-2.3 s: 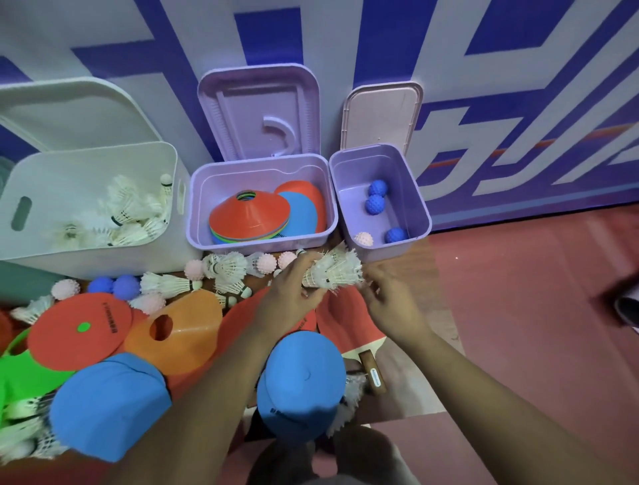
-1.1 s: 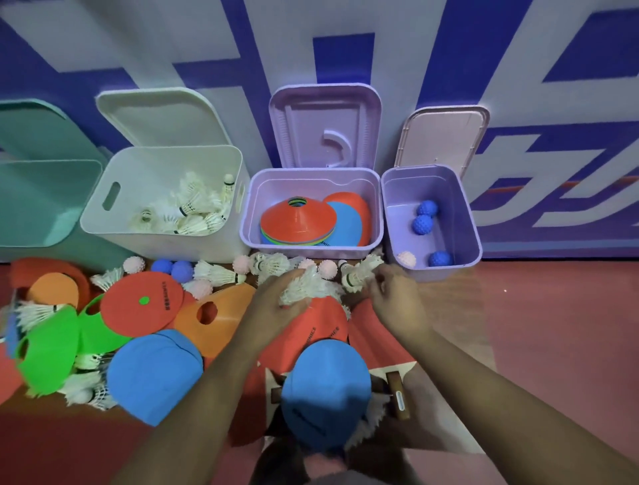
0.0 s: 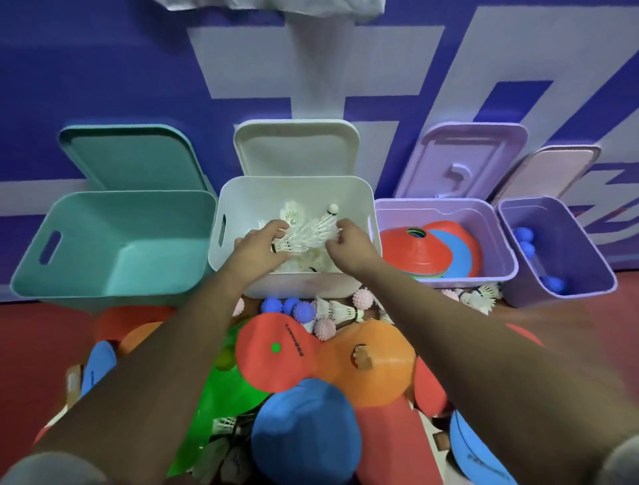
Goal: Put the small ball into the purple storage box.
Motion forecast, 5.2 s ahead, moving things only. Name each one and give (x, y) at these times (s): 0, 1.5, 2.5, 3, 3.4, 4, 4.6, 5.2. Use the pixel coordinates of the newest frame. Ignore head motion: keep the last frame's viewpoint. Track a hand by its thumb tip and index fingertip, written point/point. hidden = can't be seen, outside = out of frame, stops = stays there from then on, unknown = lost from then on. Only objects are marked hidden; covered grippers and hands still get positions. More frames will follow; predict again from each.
blue spiky ball: (304, 312) (297, 305) (338, 264) (516, 258) (529, 265) (522, 278) stops
bunch of white shuttlecocks: hidden hidden hidden hidden (493, 308) (483, 317) (473, 303) (461, 313)
left hand: (293, 257)/(288, 228) (305, 315)/(299, 295) (355, 276)/(343, 254) (514, 298)/(516, 282) (487, 315)/(493, 299) (479, 323)/(483, 301) (478, 321)/(468, 302) (471, 326)/(456, 309)
right hand: (332, 242)/(335, 233) (350, 315)/(346, 308) (371, 269)/(365, 274) (552, 261)/(560, 266) (564, 263)/(568, 254) (509, 319)/(507, 326) (500, 310)/(497, 286) (480, 313)/(474, 303)

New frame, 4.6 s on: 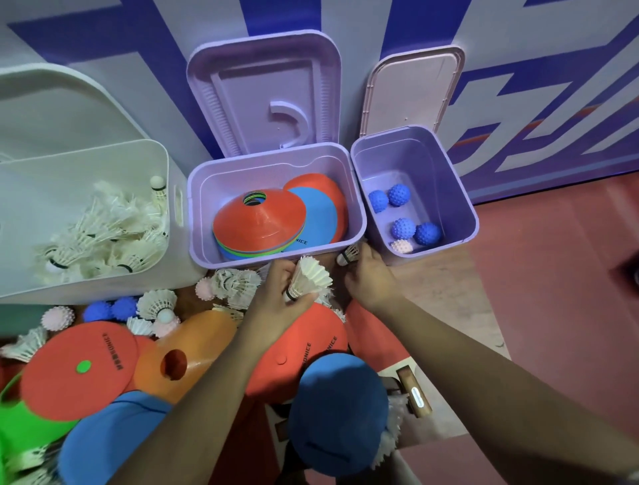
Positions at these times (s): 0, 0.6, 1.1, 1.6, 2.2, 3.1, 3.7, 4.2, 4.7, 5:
bunch of white shuttlecocks: (307, 279) (277, 297) (274, 303) (260, 316) (247, 316) (239, 313) (12, 274) (84, 240) (77, 251) (77, 251)
left hand: (312, 299)/(299, 279) (290, 312)/(270, 295) (285, 321)/(276, 285) (285, 326)/(267, 290) (268, 329)/(246, 293) (253, 337)/(234, 284) (29, 306)/outside (79, 265)/(70, 224) (67, 354)/(72, 342) (101, 356)/(111, 346)
right hand: (353, 277)/(357, 248) (333, 283)/(333, 270) (323, 297)/(330, 281) (310, 293)/(300, 296) (322, 294)/(325, 289) (296, 286)/(281, 291) (43, 272)/(40, 267) (92, 244)/(111, 227) (136, 333)/(152, 318) (150, 329)/(153, 325)

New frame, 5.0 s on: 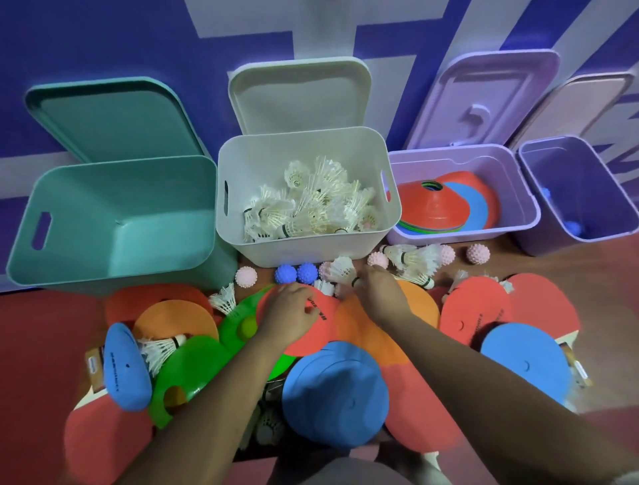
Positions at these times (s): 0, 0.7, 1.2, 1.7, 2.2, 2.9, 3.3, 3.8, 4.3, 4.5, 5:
bunch of white shuttlecocks: (323, 288) (368, 266) (370, 267) (370, 266) (352, 277) (335, 252) (297, 201) (305, 218) stops
pink spiky ball: (326, 271) (326, 271) (326, 271) (326, 271) (326, 271) (326, 271) (326, 271) (326, 271) (336, 271) (339, 271) (341, 274)
pink spiky ball: (377, 261) (377, 261) (377, 261) (377, 261) (377, 261) (377, 261) (377, 261) (377, 261) (377, 261) (372, 276) (377, 264)
left hand: (316, 306)/(313, 301) (376, 280)/(365, 255) (384, 283)/(376, 246) (381, 281)/(377, 260) (356, 292)/(355, 271) (350, 280)/(339, 234) (295, 218)/(280, 176) (291, 268)/(294, 255) (330, 275)/(335, 265) (331, 278)/(332, 264) (338, 288)/(340, 261)
right hand: (361, 286)/(360, 284) (408, 262)/(421, 265) (440, 260)/(453, 270) (419, 243)/(416, 256) (410, 264)/(412, 269) (370, 256)/(384, 263) (321, 196)/(320, 191) (363, 250)/(362, 244) (380, 279)/(384, 268) (371, 272)/(379, 277) (380, 271)/(379, 257)

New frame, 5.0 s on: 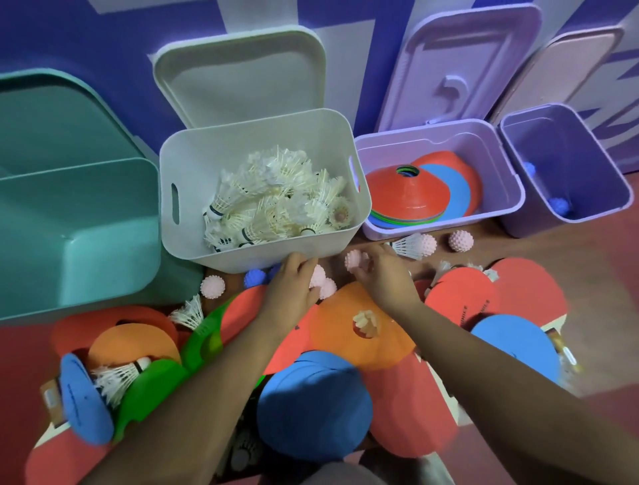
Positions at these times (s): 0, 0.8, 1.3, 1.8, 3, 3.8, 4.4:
pink spiky ball: (316, 275) (548, 185) (542, 206) (531, 177) (531, 177) hidden hidden
pink spiky ball: (354, 260) (588, 199) (547, 209) (525, 196) (525, 196) hidden hidden
pink spiky ball: (426, 244) (426, 244) (426, 244) (426, 244) (448, 249) (578, 187) (602, 199)
pink spiky ball: (460, 241) (460, 241) (460, 241) (460, 241) (473, 247) (583, 198) (618, 207)
left hand: (312, 292)/(313, 262) (584, 193)/(579, 173) (563, 195)/(566, 174) (436, 273)/(443, 261) (452, 258)/(433, 241) (566, 202)/(554, 170) (496, 289)/(500, 284)
right hand: (356, 270)/(354, 254) (612, 205)/(615, 190) (595, 201)/(591, 188) (523, 249)/(512, 237) (484, 255)/(478, 234) (590, 199)/(588, 188) (569, 264)/(560, 254)

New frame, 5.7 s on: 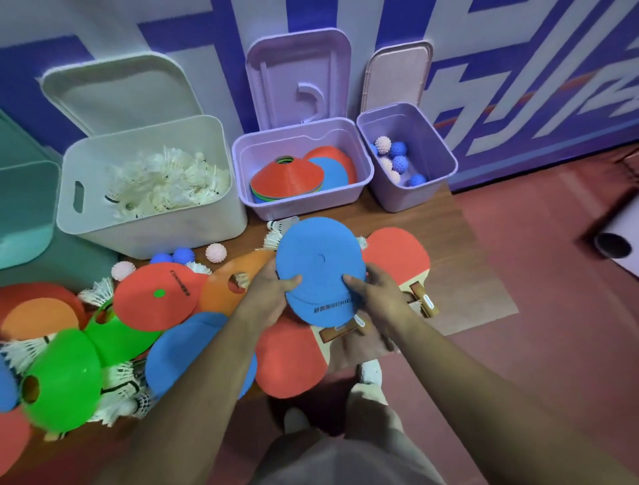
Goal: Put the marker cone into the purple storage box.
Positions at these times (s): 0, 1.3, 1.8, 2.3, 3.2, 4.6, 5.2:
stack of blue flat marker discs: (321, 271) (236, 248) (215, 247) (223, 302) (324, 248) (353, 171) (343, 164)
stack of red flat marker discs: hidden (318, 226) (264, 264) (238, 288) (323, 230) (357, 148) (348, 147)
orange marker cone: (238, 283) (238, 283) (238, 283) (244, 278) (255, 270) (298, 174) (292, 172)
left hand: (310, 279)/(305, 256) (217, 254)/(200, 226) (199, 252)/(196, 238) (182, 276)/(183, 261) (251, 288)/(234, 257) (298, 183)/(284, 153) (301, 195)/(291, 156)
right hand: (342, 278)/(344, 269) (330, 207)/(333, 201) (287, 256)/(295, 249) (249, 294)/(259, 274) (335, 239)/(336, 220) (368, 148)/(383, 117) (359, 146)/(365, 113)

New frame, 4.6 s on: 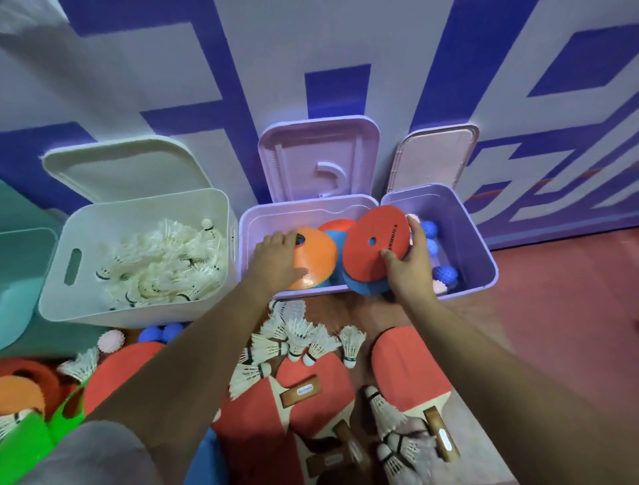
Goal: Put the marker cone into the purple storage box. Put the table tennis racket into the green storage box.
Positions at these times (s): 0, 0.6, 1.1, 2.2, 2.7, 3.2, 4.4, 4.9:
stack of blue flat marker discs: (367, 272) (357, 259) (337, 273) (356, 259) stops
stack of red flat marker discs: (375, 243) (366, 237) (345, 252) (350, 253) stops
orange marker cone: (308, 257) (303, 252) (300, 249) (293, 255) stops
red table tennis racket: (411, 370) (411, 370) (411, 370) (411, 370) (411, 370) (411, 370) (411, 369) (432, 349)
red table tennis racket: (265, 460) (265, 460) (265, 460) (265, 460) (265, 460) (283, 464) (319, 362) (304, 360)
red table tennis racket: (318, 392) (318, 392) (318, 392) (318, 392) (318, 392) (318, 392) (315, 414) (317, 413)
left hand: (304, 272)/(293, 234) (307, 282)/(302, 234) (302, 278)/(288, 230) (308, 400)/(307, 384) outside/(264, 444) (261, 478)/(247, 434) (308, 385)/(301, 378) (290, 386)/(281, 376)
right hand: (387, 251)/(409, 217) (378, 243)/(389, 207) (355, 256)/(376, 227) (381, 387)/(382, 375) outside/(308, 440) (326, 459)/(304, 427) (419, 381)/(430, 388) (463, 368)/(461, 369)

